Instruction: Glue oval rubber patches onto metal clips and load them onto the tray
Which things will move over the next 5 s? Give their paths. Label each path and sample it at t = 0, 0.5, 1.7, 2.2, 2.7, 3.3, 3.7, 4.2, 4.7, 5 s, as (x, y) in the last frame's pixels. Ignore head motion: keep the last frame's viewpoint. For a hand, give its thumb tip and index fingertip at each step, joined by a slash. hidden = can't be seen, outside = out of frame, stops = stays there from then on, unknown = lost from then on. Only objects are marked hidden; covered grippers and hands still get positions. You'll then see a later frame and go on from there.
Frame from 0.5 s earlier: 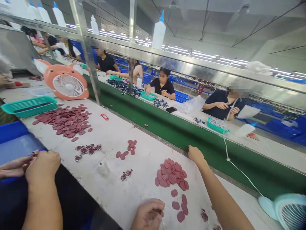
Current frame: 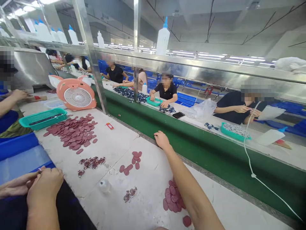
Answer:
right hand: (154, 139)/(156, 136) (182, 171)/(184, 167) unknown

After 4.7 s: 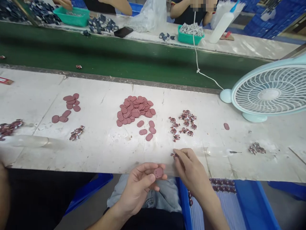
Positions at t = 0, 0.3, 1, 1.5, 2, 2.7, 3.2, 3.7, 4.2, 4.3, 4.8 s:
maroon oval rubber patch: (159, 172) (162, 173) (168, 176) (168, 175) (175, 174) (201, 182) (231, 210) (200, 206) (199, 205) (199, 205) hidden
maroon and silver metal clip: (175, 155) (180, 171) (172, 175) (170, 173) (177, 171) (202, 178) (231, 211) (199, 207) (199, 206) (199, 205) hidden
maroon oval rubber patch: hidden hidden hidden hidden hidden hidden hidden (161, 156) (163, 162) (160, 162) (146, 183)
maroon oval rubber patch: (152, 124) (152, 124) (152, 124) (152, 124) (152, 124) (152, 124) (150, 144) (150, 146) stops
maroon oval rubber patch: (143, 132) (143, 132) (143, 132) (143, 132) (143, 132) (143, 124) hidden hidden hidden hidden (142, 151)
maroon oval rubber patch: (149, 137) (149, 137) (149, 137) (149, 137) (149, 137) (149, 136) (147, 152) (145, 155) (143, 158) stops
left hand: (156, 173)/(158, 166) (160, 178)/(160, 168) (166, 182)/(164, 178) (164, 181)/(165, 181) (171, 179)/(171, 177) (159, 146)/(158, 128) (154, 168)/(162, 153) (161, 164)/(163, 155) (160, 164)/(165, 158) (156, 163)/(159, 156) (144, 197)/(152, 194)
right hand: (177, 159)/(173, 151) (179, 172)/(179, 171) (172, 179)/(169, 176) (171, 180)/(169, 176) (178, 178)/(177, 172) (206, 186)/(202, 180) (234, 213)/(231, 210) (200, 208)/(200, 206) (196, 204)/(197, 202) (197, 203)/(198, 202) (198, 208)/(197, 204)

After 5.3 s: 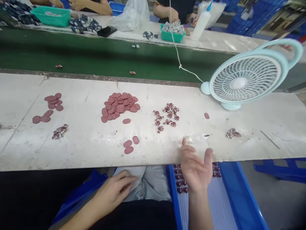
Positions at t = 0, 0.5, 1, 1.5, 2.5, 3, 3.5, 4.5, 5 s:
clear needle-tip glue bottle: (195, 138) (196, 165) (186, 182) (182, 181) (198, 140) stops
maroon oval rubber patch: (140, 174) (151, 175) (151, 172) (150, 171) (145, 169) (139, 166) (135, 165) (144, 162) (146, 164)
maroon and silver metal clip: hidden hidden hidden hidden hidden hidden (161, 139) (153, 162) (150, 162)
small bunch of metal clips: (159, 125) (159, 125) (159, 125) (159, 125) (159, 125) (158, 120) (155, 140) stops
left hand: (132, 184)/(138, 181) (148, 173)/(150, 170) (150, 175)/(154, 167) (148, 174)/(152, 166) (143, 170)/(146, 163) (136, 166)/(141, 159) (131, 166)/(136, 159) (140, 167)/(143, 157) (144, 171)/(143, 166)
right hand: (208, 148)/(188, 138) (205, 166)/(185, 157) (172, 176)/(176, 168) (167, 174)/(171, 165) (206, 140)/(199, 135) (147, 132)/(153, 118) (161, 142)/(161, 131) (155, 164)/(154, 159) (149, 167)/(147, 162)

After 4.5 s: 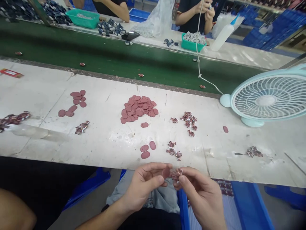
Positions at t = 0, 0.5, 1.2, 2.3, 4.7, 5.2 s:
maroon oval rubber patch: (166, 172) (169, 175) (169, 172) (205, 208) hidden hidden
maroon and silver metal clip: (176, 174) (173, 174) (172, 170) (206, 209) hidden hidden
left hand: (163, 177)/(165, 167) (166, 182)/(165, 176) (166, 177)/(166, 177) (167, 169)/(170, 170) unknown
right hand: (179, 176)/(178, 171) (173, 178)/(170, 172) (172, 177)/(170, 172) (204, 208)/(204, 207) unknown

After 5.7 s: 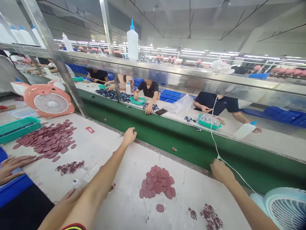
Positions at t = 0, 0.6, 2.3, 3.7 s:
left hand: (139, 131)/(138, 128) (161, 147)/(161, 144) (196, 186)/(198, 183) outside

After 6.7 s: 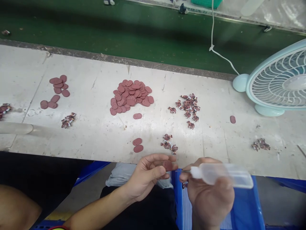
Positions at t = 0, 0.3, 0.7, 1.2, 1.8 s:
clear needle-tip glue bottle: (222, 175) (213, 146) (216, 145) stops
maroon oval rubber patch: (167, 165) (163, 164) (151, 157) (152, 159) (163, 163)
maroon and silver metal clip: (174, 149) (174, 149) (175, 148) (179, 152) (185, 167)
left hand: (166, 168)/(168, 158) (161, 167)/(164, 156) (148, 158)/(151, 151) (149, 160)/(152, 154) (162, 168)/(162, 160)
right hand: (221, 176)/(204, 164) (222, 147)/(212, 139) (184, 155)/(184, 148) (181, 152)/(185, 150) (183, 168)/(184, 166)

